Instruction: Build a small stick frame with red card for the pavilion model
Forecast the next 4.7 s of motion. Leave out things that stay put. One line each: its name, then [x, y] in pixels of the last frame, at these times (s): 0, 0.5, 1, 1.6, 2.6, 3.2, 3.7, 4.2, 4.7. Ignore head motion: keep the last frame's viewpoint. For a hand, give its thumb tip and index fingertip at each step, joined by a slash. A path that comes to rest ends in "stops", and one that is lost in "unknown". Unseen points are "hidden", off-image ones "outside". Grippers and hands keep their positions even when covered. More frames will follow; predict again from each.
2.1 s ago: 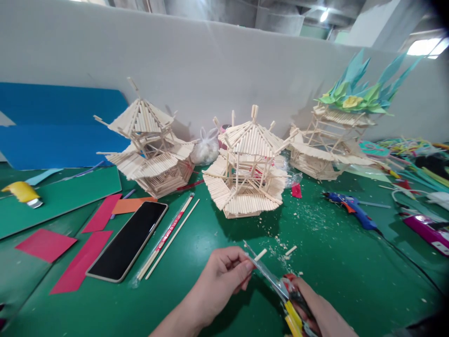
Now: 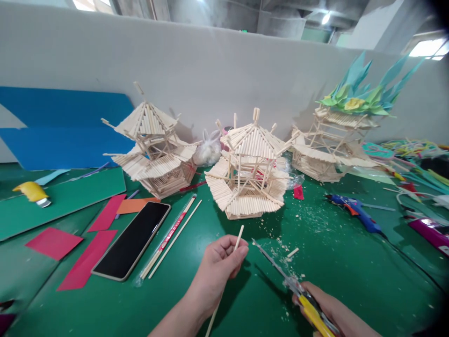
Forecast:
long wooden stick: [225, 281] [219, 279] [230, 281] [220, 288] [217, 281] [221, 267] [219, 265] [221, 267] [223, 267]
short wooden stick piece: hidden hidden hidden [266, 268] [261, 263] [266, 250] [252, 259] [258, 260] [260, 259]
left hand: [248, 246]/[247, 251] [242, 244]/[238, 255] [248, 247]/[254, 251] [262, 273]/[264, 289] [250, 267]/[253, 280] [249, 257]/[255, 267] [250, 262]/[252, 268] [249, 264]/[253, 271] [250, 263]/[255, 270]

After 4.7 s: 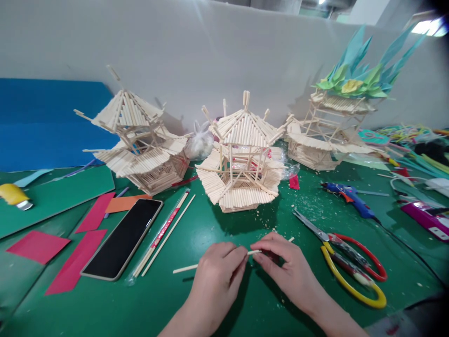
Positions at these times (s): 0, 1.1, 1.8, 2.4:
short wooden stick piece: [254, 252] [252, 251] [249, 249] [258, 235]
right hand: [257, 256]/[249, 252] [269, 255]/[260, 234] [258, 249]/[251, 255] [263, 239]/[256, 239]

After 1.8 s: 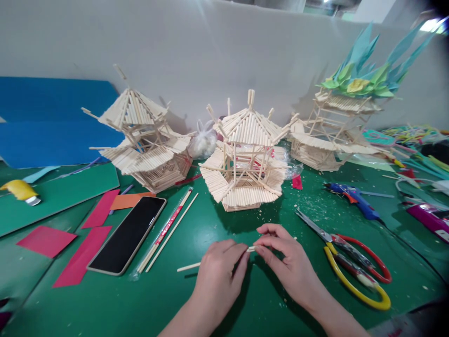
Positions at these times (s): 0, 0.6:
short wooden stick piece: [252, 247] [261, 234]
right hand: [261, 248]/[254, 253] [266, 238]/[259, 238]

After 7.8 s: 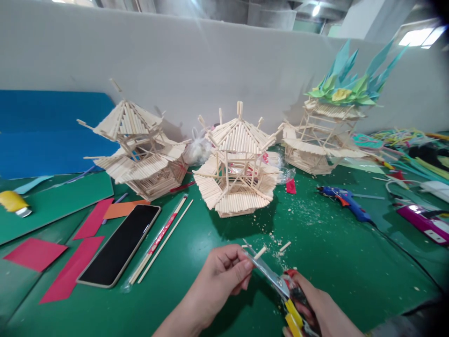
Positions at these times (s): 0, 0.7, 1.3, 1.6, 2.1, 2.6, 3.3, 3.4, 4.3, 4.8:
scissors with red and yellow handles: [288, 298] [337, 259] [341, 257] stops
long wooden stick: [230, 278] [226, 265] [223, 267] [219, 271] [215, 277] [206, 263] [208, 262] [208, 261] [210, 264] [209, 265]
short wooden stick piece: [285, 247] [285, 247] [285, 247] [285, 247] [285, 247] [285, 247] [282, 246] [283, 246] [242, 245] [239, 245]
short wooden stick piece: hidden hidden [259, 259] [255, 259] [252, 257] [248, 256] stops
left hand: [257, 259]/[251, 273] [242, 241]/[241, 252] [250, 265]/[252, 273] [246, 264]/[248, 275] [243, 263]/[245, 277] [234, 245]/[236, 249] [235, 245]/[237, 246] [235, 245]/[237, 246] [236, 245]/[240, 252] [243, 247]/[248, 254]
right hand: [281, 306]/[278, 302] [333, 270]/[332, 248] [265, 263]/[256, 255] [260, 261]/[256, 262] [257, 262]/[252, 268] [253, 256]/[248, 256] [291, 246]/[286, 247] [290, 246]/[289, 250] [254, 247]/[252, 254] [247, 249]/[243, 252]

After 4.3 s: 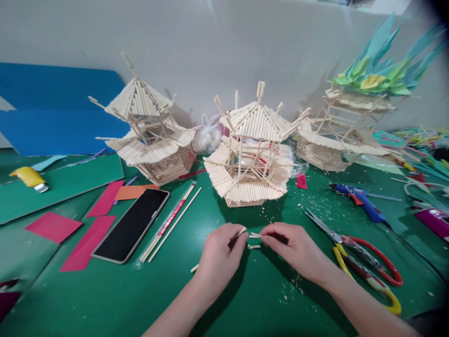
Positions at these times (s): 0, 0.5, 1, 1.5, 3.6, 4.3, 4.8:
scissors with red and yellow handles: [352, 256] [352, 256] [352, 256] [351, 256] hidden [354, 259] [361, 261]
long wooden stick: [219, 250] [219, 250] [220, 255] [224, 254] [227, 260] [229, 264] [230, 264]
short wooden stick piece: [256, 234] [253, 233] [243, 233] [248, 231] [252, 239] [248, 233] [246, 240]
left hand: [246, 233]/[249, 241] [254, 236]/[258, 244] [244, 228]/[241, 242] [248, 231]/[247, 245] [254, 239]/[255, 250] [252, 232]/[251, 241] [250, 232]/[247, 242]
right hand: [264, 237]/[261, 244] [258, 238]/[252, 241] [304, 232]/[308, 247] [363, 260]/[356, 246] unknown

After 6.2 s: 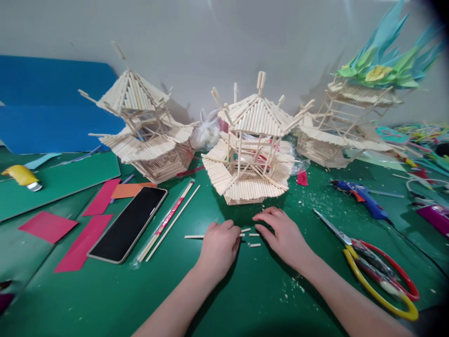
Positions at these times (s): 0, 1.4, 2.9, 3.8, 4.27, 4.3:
short wooden stick piece: [255, 244] [256, 245] [250, 247] [243, 240] stops
right hand: [259, 226]/[254, 224] [264, 245]/[264, 247] [258, 249]/[260, 256] [246, 242]/[250, 246] [261, 245]/[261, 249] [261, 244]/[261, 249]

